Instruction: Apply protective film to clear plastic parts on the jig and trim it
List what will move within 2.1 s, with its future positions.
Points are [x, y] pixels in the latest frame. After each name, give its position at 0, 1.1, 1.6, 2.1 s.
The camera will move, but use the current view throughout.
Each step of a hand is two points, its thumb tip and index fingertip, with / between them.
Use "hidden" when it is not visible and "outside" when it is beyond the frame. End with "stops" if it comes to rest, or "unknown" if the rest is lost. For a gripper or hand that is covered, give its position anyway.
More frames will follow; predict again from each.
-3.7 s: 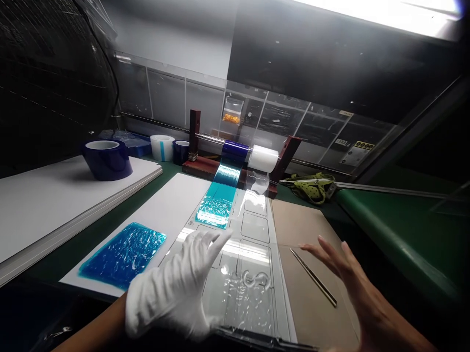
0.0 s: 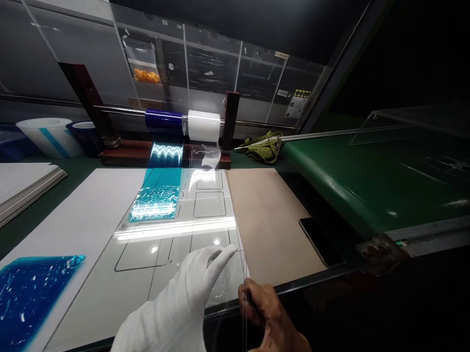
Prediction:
metal scalpel: [245, 291] [286, 243] stops
clear plastic part: [226, 293] [186, 281] [189, 250] [200, 237]
left hand: [206, 269]/[230, 245] [141, 260]/[224, 258] [116, 249]/[182, 234] [2, 302]/[99, 263]
right hand: outside/[250, 319] [211, 303]/[216, 228] [213, 260]/[211, 208] [213, 245]/[204, 206]

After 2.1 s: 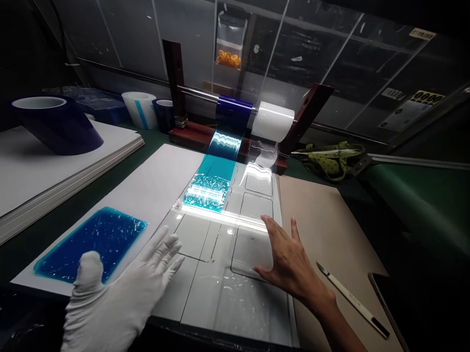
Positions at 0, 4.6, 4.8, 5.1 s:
metal scalpel: [354, 301] [287, 276] [304, 281] [340, 302]
right hand: [259, 262]/[263, 217] [268, 265]/[269, 277] [281, 271]/[282, 282] [309, 289]/[306, 295]

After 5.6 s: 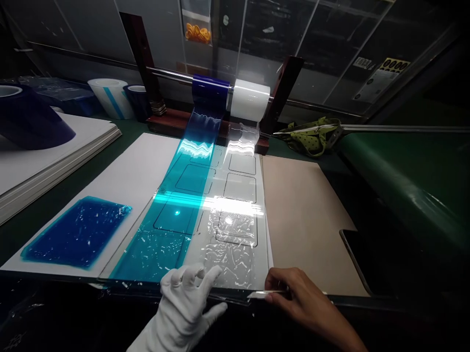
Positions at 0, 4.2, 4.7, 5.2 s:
metal scalpel: [270, 292] [354, 234] hidden hidden

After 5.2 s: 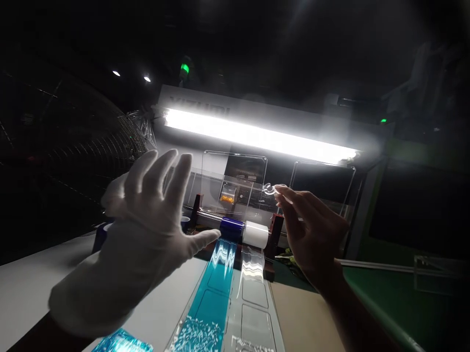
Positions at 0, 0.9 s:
clear plastic part: [270, 190] [233, 186]
left hand: [227, 232]/[192, 153] [220, 211]/[195, 151]
right hand: [278, 199]/[272, 193] [273, 288]/[270, 279]

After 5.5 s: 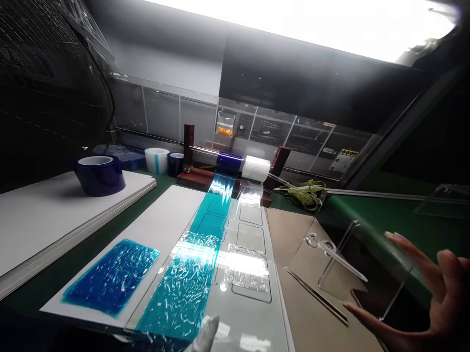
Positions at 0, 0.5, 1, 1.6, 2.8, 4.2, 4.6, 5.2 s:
metal scalpel: [319, 297] [319, 297] [319, 297] [319, 297] [319, 297] [319, 297] [321, 296] [298, 325]
clear plastic part: hidden [306, 236] [279, 252] [249, 284] [254, 315] hidden hidden [249, 321]

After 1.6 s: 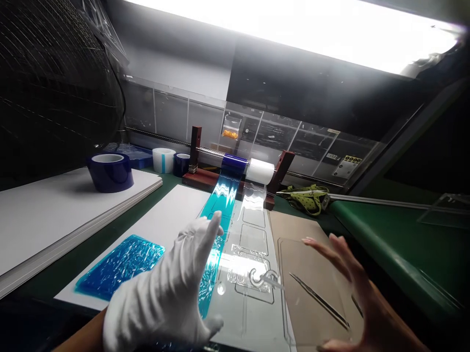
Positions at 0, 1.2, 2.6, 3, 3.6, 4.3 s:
metal scalpel: [320, 301] [320, 301] [320, 301] [323, 299] [301, 325] [290, 347]
clear plastic part: [257, 279] [260, 309] hidden hidden [254, 317] [268, 331]
left hand: [216, 307]/[214, 222] [202, 345]/[239, 254] unknown
right hand: [314, 316]/[333, 240] outside/[331, 271] outside [361, 330]/[355, 330] [308, 312]/[293, 325] outside

